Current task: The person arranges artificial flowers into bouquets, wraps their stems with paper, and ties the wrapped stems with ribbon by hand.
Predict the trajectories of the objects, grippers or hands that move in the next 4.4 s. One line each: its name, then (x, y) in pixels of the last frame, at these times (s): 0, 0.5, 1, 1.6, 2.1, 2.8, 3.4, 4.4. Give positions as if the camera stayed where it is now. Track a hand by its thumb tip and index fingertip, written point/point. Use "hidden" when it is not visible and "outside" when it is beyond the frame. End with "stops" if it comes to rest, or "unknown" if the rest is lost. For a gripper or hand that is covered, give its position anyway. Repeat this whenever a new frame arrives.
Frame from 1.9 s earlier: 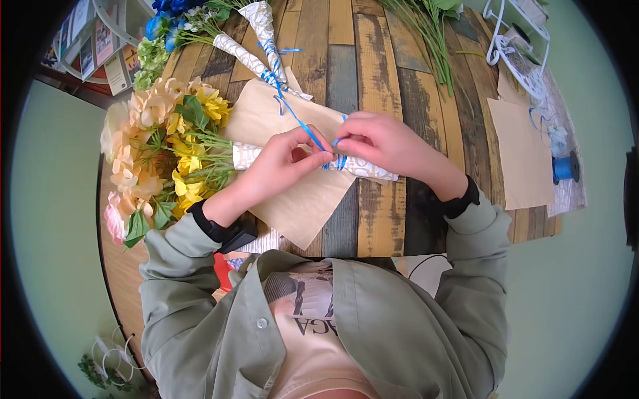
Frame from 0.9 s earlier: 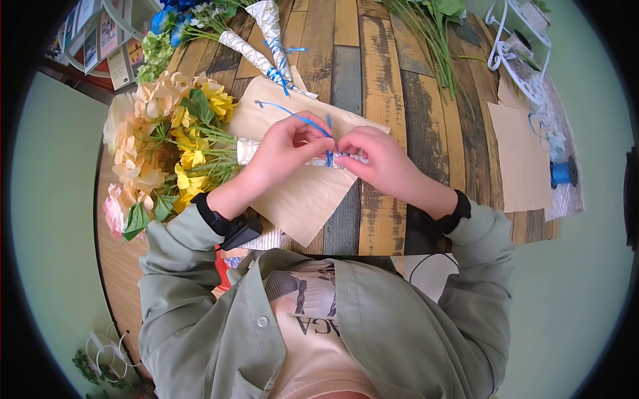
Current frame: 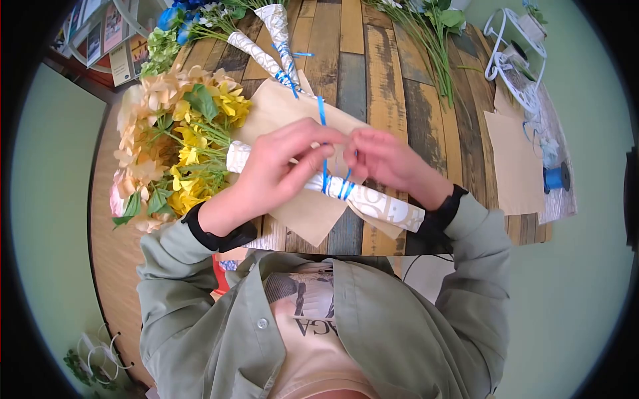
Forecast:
peach and yellow bouquet with paper-wrapped stems: (203, 150) (210, 151) (213, 150) (217, 147) stops
blue ribbon piece: (332, 184) (340, 183) (340, 182) (347, 176) (348, 171) (348, 175) (352, 176) (343, 181)
left hand: (323, 150)/(338, 141) (326, 180)/(344, 171) (324, 160)/(326, 154) (345, 160)/(343, 158) (342, 158)/(343, 154) (333, 208)/(339, 201) (339, 169)/(336, 167) (346, 167)/(341, 165)
right hand: (354, 148)/(346, 159) (333, 141)/(329, 148) (350, 126)/(344, 130) (358, 143)/(352, 142) (356, 147)/(344, 146) (359, 146)/(356, 144) (350, 147)/(350, 153) (364, 171)/(370, 172)

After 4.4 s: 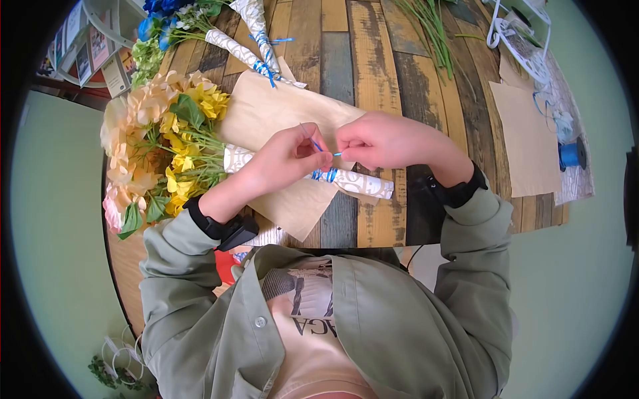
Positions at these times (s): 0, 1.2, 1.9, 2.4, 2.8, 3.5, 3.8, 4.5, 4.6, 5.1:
peach and yellow bouquet with paper-wrapped stems: (198, 155) (196, 156) (194, 156) (197, 155) (190, 156) (108, 12) outside outside stops
blue ribbon piece: (326, 173) (328, 176) (325, 180) (327, 172) (322, 172) (207, 80) (246, 15) (257, 42) stops
bunch of sunflowers, pale blue roses and daisies: (427, 14) (427, 14) (427, 14) (427, 14) (427, 14) (427, 14) (427, 14) outside outside hidden
left hand: (329, 157)/(324, 155) (316, 170)/(321, 161) (311, 175)/(321, 165) (304, 200)/(310, 193) (267, 189)/(271, 165) (140, 105)/(132, 60) (250, 184)/(251, 147) (309, 184)/(328, 142) (313, 171)/(333, 130) (335, 24)/(353, 15)
right hand: (348, 160)/(356, 160) (333, 169)/(333, 166) (337, 166)/(341, 162) (350, 147)/(360, 140) (347, 178)/(356, 160) (259, 91)/(268, 81) (259, 34)/(282, 31) (423, 40)/(435, 41) (430, 37)/(441, 39) outside/(428, 5)

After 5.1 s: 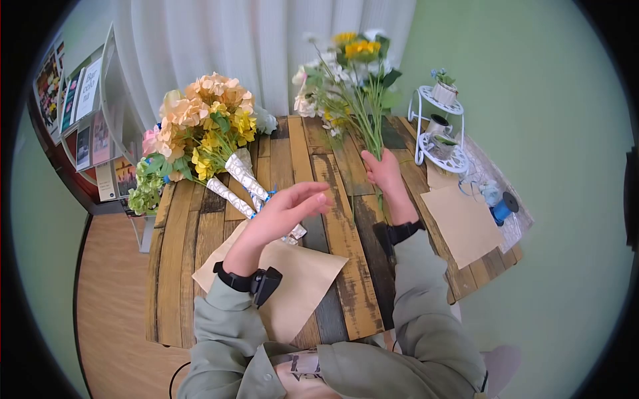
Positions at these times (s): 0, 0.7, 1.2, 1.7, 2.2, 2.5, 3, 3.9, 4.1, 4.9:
bunch of sunflowers, pale blue roses and daisies: (354, 90) (103, 165) (133, 152) (171, 134) (137, 156) (192, 154) (101, 142) (81, 148) (78, 162) (102, 145)
white daisy sprig: (337, 135) (334, 150) (334, 150) (334, 150) (334, 150) (334, 150) (333, 87) (80, 198) (74, 200) (74, 188)
left hand: (325, 202)/(329, 190) (198, 151)/(200, 153) (231, 155)/(221, 154) (251, 159)/(247, 158) (247, 161)/(227, 147) (233, 158)/(226, 146) (219, 153)/(222, 157) (216, 154)/(231, 165) (199, 151)/(216, 163) (236, 156)/(235, 159)
right hand: (363, 155)/(367, 160) (295, 190)/(278, 206) (315, 169)/(291, 181) (315, 169)/(293, 185) (311, 178)/(292, 183) (309, 179)/(301, 187) (361, 163)/(361, 168) (247, 175)/(248, 169) (262, 177)/(264, 182) (254, 211)/(256, 194)

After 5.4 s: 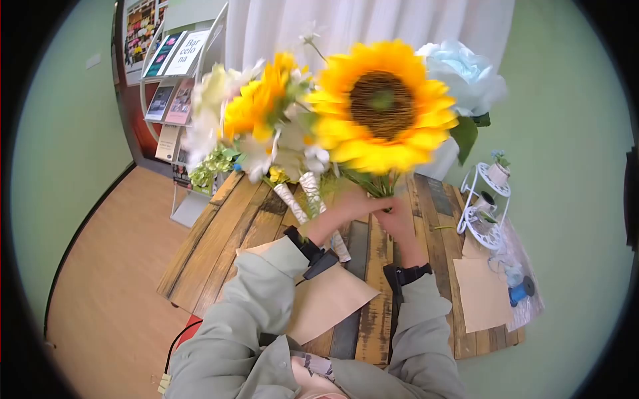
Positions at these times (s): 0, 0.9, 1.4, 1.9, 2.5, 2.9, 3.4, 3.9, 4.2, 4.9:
bunch of sunflowers, pale blue roses and daisies: (354, 120) (453, 201) (457, 195) (453, 178) (401, 200) (399, 218) (424, 229) (420, 242) (447, 240) (461, 215)
left hand: (389, 198)/(381, 189) (410, 309)/(436, 286) (409, 150)/(390, 93) (382, 317)/(401, 268) (304, 238)/(300, 233) (331, 239)/(316, 233) (269, 151)/(272, 148) (402, 199)/(418, 189) (346, 159)/(351, 149) (353, 112)/(353, 104)
right hand: (369, 208)/(373, 199) (435, 215)/(435, 207) (438, 230)/(429, 225) (421, 213)/(422, 211) (409, 201)/(412, 197) (423, 204)/(425, 201) (431, 217)/(433, 214) (427, 214)/(430, 212) (436, 221)/(438, 219) (430, 210)/(432, 208)

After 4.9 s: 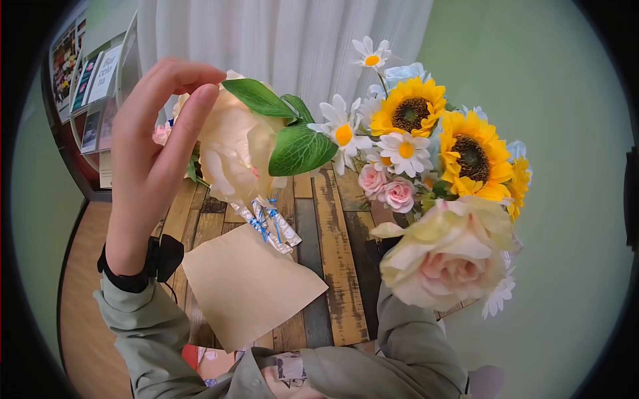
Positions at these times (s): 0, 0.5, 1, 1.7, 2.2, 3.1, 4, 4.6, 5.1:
bunch of sunflowers, pale blue roses and daisies: (409, 170) (372, 157) (365, 160) (372, 152) (380, 143) (342, 97) (338, 98) (302, 105) (334, 155)
left hand: (209, 93)/(211, 84) (190, 187)/(189, 179) (304, 206)/(304, 186) (281, 207)/(284, 192) (358, 187)/(349, 132) (293, 156)/(291, 134) (321, 179)/(329, 166) (337, 185)/(321, 155) (254, 219)/(248, 198)
right hand: (373, 171)/(375, 169) (396, 178)/(398, 177) (371, 185)/(373, 184) unknown

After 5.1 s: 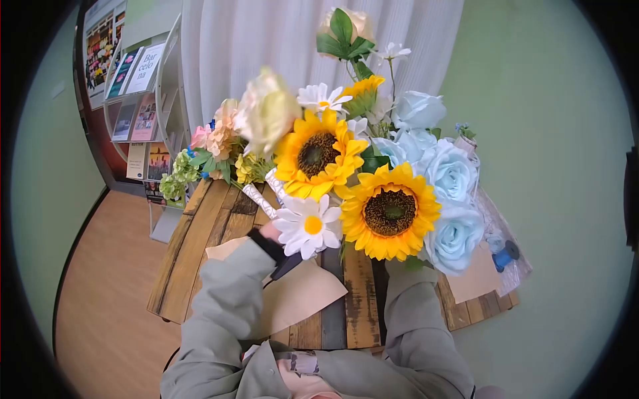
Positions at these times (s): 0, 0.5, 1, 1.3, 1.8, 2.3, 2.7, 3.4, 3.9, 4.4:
bunch of sunflowers, pale blue roses and daisies: (364, 170) (388, 177) (425, 166) (405, 176) (372, 209) (409, 141) (367, 114) (290, 164) (253, 90) (206, 89)
left hand: (291, 216)/(288, 198) (329, 208)/(329, 176) (268, 128)/(275, 114) (252, 120)/(265, 112) (315, 165)/(314, 149) (304, 193)/(307, 188) (367, 216)/(358, 184) (332, 204)/(329, 184) (322, 150)/(321, 150) (284, 124)/(281, 138)
right hand: (373, 233)/(375, 224) (389, 225)/(389, 223) (387, 197)/(390, 204) (401, 222)/(406, 228) (393, 261)/(398, 264) (377, 204)/(386, 210) (348, 201)/(353, 199) (361, 216)/(362, 204) (314, 192)/(322, 192) (332, 193)/(309, 201)

